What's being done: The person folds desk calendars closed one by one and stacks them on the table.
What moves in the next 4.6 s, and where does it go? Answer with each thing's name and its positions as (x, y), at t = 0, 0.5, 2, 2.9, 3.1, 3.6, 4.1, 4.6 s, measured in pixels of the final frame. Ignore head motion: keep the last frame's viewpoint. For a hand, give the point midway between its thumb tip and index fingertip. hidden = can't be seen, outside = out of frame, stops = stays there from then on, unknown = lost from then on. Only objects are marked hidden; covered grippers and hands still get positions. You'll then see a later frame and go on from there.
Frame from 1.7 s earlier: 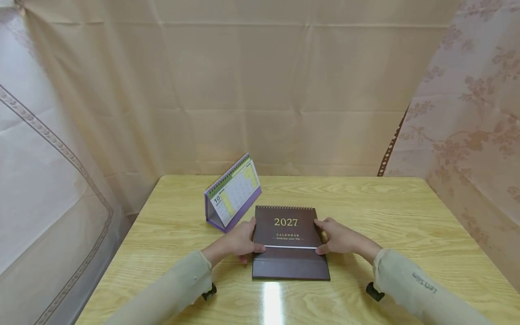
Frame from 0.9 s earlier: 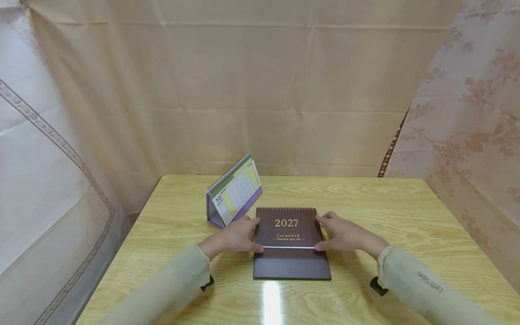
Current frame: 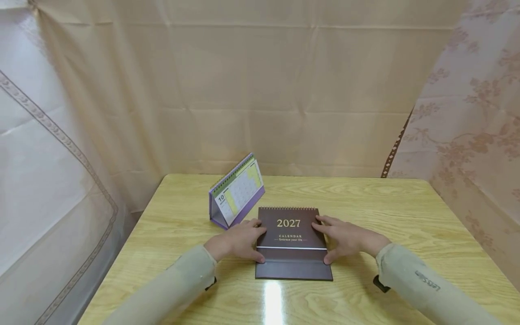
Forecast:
left hand: (268, 243) (268, 246) (267, 244) (253, 230) (249, 225) (230, 198) (206, 185) unknown
right hand: (318, 241) (317, 243) (318, 240) (310, 215) (309, 209) (294, 186) (272, 161) unknown

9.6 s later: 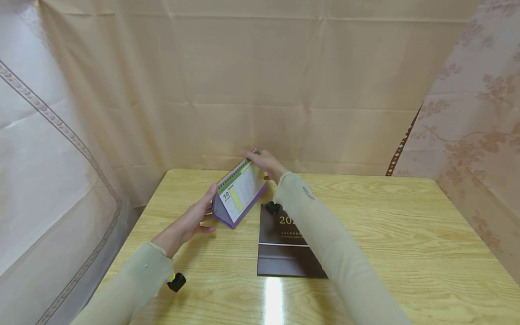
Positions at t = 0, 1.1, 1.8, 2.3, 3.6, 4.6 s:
left hand: (219, 194) (217, 188) (216, 186) (215, 187) (205, 180) (205, 175)

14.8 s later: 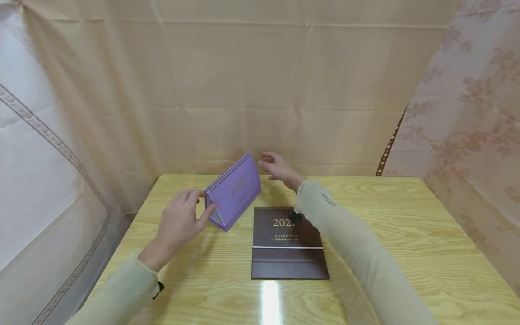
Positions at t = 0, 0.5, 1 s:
left hand: (212, 204) (220, 214) (217, 214)
right hand: (260, 160) (254, 163) (252, 165)

